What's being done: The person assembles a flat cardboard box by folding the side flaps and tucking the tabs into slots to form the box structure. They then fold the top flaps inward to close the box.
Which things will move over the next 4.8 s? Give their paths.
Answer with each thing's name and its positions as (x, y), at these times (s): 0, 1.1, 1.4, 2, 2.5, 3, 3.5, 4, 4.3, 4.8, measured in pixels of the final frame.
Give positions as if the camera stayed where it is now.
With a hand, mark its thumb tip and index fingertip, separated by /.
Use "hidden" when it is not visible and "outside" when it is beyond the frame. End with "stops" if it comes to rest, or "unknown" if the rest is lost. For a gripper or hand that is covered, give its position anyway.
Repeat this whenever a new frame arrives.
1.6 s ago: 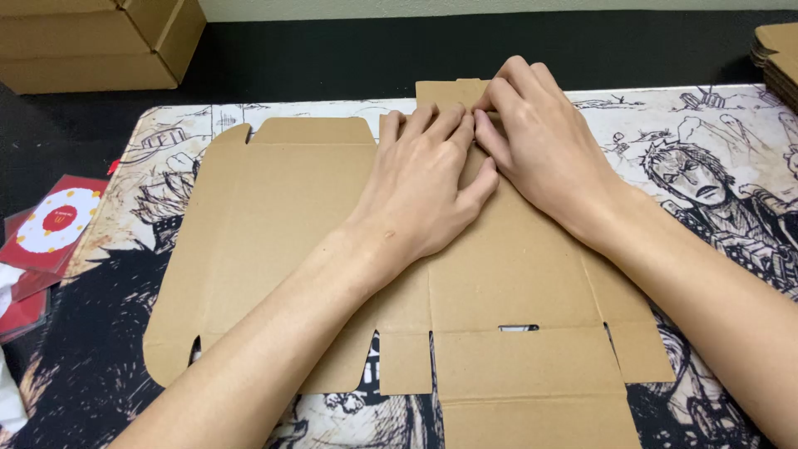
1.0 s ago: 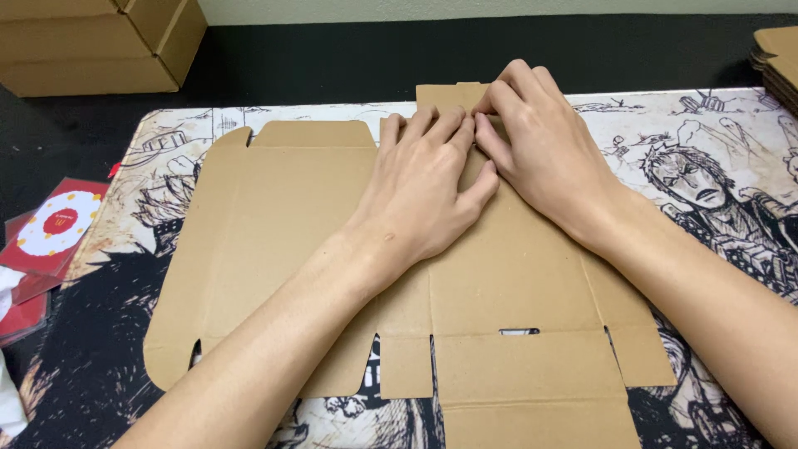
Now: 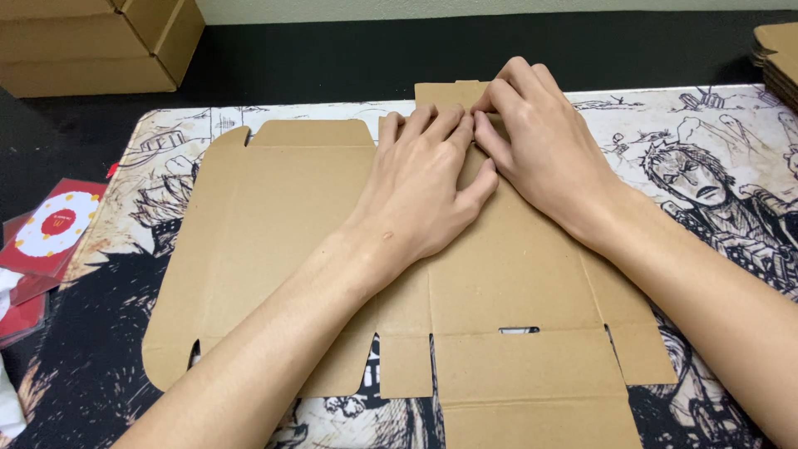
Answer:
flat brown cardboard box blank: (405, 239) (391, 221) (391, 221) (389, 223) (401, 219) (401, 211) (400, 202) stops
left hand: (490, 161)/(473, 130) (471, 142)/(452, 99) (477, 140)/(451, 97) (478, 144)/(445, 117) (518, 245)/(455, 141) (497, 290)/(468, 125) (493, 274)/(470, 122) stops
right hand: (474, 115)/(486, 118) (513, 141)/(513, 112) (531, 186)/(519, 126) (603, 301)/(524, 131) (617, 279)/(541, 129) (614, 271)/(538, 116) (593, 262)/(524, 115) (554, 281)/(503, 128) (553, 323)/(487, 154) (461, 331)/(452, 154)

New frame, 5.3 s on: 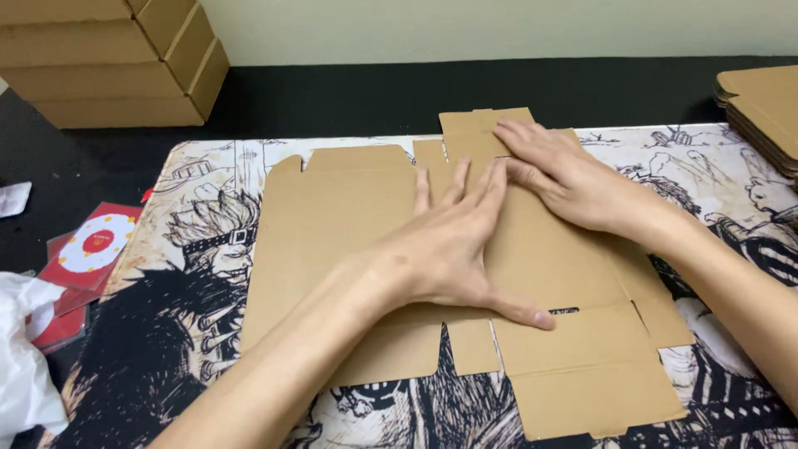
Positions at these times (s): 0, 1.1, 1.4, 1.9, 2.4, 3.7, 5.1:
flat brown cardboard box blank: (456, 247) (468, 242) (466, 242) (462, 241) (486, 227) (456, 203) (420, 212)
left hand: (550, 326)/(503, 163) (499, 322)/(456, 162) (488, 329)/(455, 158) (416, 333)/(408, 159) (357, 325)/(357, 175) (306, 287)/(309, 188) (514, 212)/(487, 166)
right hand: (511, 168)/(495, 128) (523, 150)/(505, 127) (523, 152)/(501, 128) (523, 151)/(509, 132) (545, 144)/(525, 127) (566, 141)/(566, 144) (539, 143)/(537, 143)

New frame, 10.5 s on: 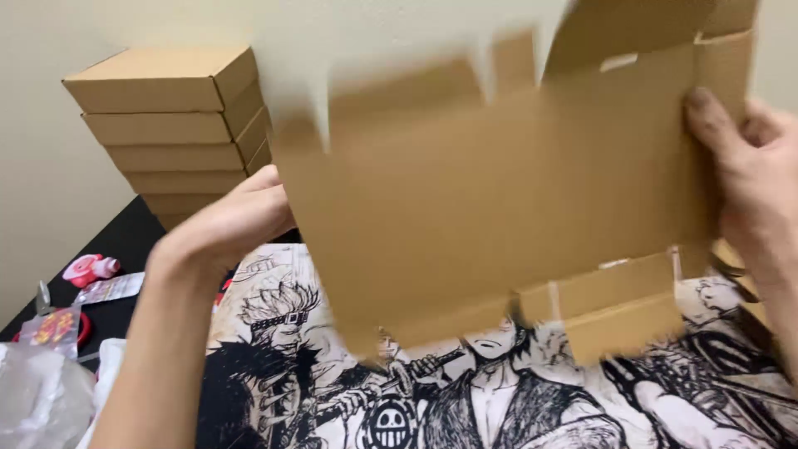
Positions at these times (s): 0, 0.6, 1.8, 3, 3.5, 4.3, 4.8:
flat brown cardboard box blank: (524, 187) (504, 108) (457, 224) (459, 216) (465, 214) stops
left hand: (336, 178)/(352, 181) (445, 225)/(436, 239) (411, 263)/(432, 293) (417, 262)/(436, 310) (436, 272)/(457, 322) (439, 271)/(463, 309) (441, 271)/(460, 313)
right hand: (694, 101)/(689, 107) (532, 233)/(529, 217) (530, 246)/(527, 244) (535, 244)/(532, 243) (557, 229)/(552, 226) (553, 234)/(547, 221) (561, 227)/(556, 217)

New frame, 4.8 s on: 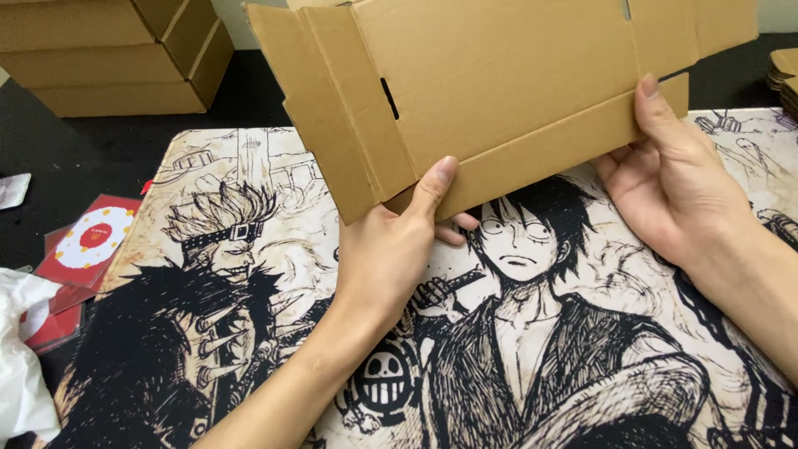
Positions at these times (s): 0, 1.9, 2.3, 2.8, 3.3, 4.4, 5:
flat brown cardboard box blank: (499, 52) (497, 59) (490, 59) (498, 62) (500, 64) (508, 47) (534, 60)
left hand: (449, 161)/(475, 226) (487, 187)/(481, 174) (473, 175)/(463, 251) (497, 191)/(484, 186) (510, 203)/(482, 157) (511, 195)/(492, 179) (497, 181)/(476, 149)
right hand: (646, 84)/(627, 75) (647, 84)/(639, 78) (666, 79)/(637, 72) (644, 87)/(635, 79) (643, 89)/(632, 75) (588, 129)/(577, 142) (567, 153)/(628, 180)

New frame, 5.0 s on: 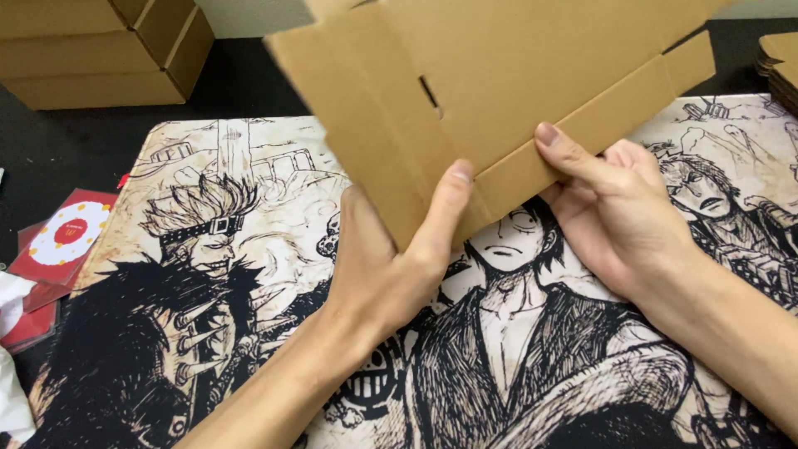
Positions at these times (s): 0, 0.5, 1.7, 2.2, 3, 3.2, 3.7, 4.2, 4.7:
flat brown cardboard box blank: (511, 44) (525, 42) (521, 46) (393, 37) (375, 70) (361, 69) (326, 74) (324, 73) (348, 74)
left hand: (470, 169)/(454, 137) (464, 168)/(471, 172) (493, 205)/(480, 233) (392, 141)/(375, 223) (417, 142)/(414, 128) (410, 147)/(405, 121) (385, 139)/(377, 114) (387, 143)/(374, 110) (435, 154)/(425, 124)
right hand: (548, 141)/(610, 168) (538, 135)/(518, 122) (555, 136)/(547, 86) (539, 153)/(537, 105) (558, 134)/(548, 97) (557, 133)/(549, 102) (554, 123)/(535, 129) (547, 134)/(539, 131) (565, 125)/(558, 99)

